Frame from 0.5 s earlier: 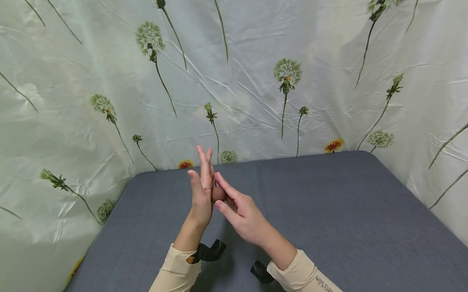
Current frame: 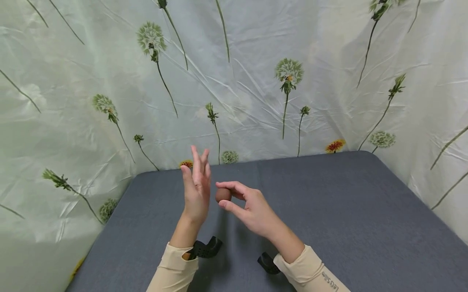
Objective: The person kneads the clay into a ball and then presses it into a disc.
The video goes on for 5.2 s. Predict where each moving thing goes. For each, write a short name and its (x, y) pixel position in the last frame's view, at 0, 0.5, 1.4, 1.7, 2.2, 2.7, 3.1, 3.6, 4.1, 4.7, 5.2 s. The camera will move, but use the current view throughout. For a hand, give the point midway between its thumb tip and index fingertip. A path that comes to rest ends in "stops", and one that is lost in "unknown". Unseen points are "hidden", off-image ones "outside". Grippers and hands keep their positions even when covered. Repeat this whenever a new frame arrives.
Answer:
brown clay ball: (223, 195) (232, 195) (282, 216) (285, 225) (286, 226) (286, 228) (287, 230) hidden hidden hidden hidden
left hand: (185, 153) (203, 155) (219, 192) (216, 197) (215, 199) (211, 197) (205, 191) (203, 189) (199, 186) (193, 181) (187, 178)
right hand: (215, 195) (227, 196) (278, 220) (280, 227) (281, 228) (278, 225) (274, 212) (248, 216) (231, 231) unknown

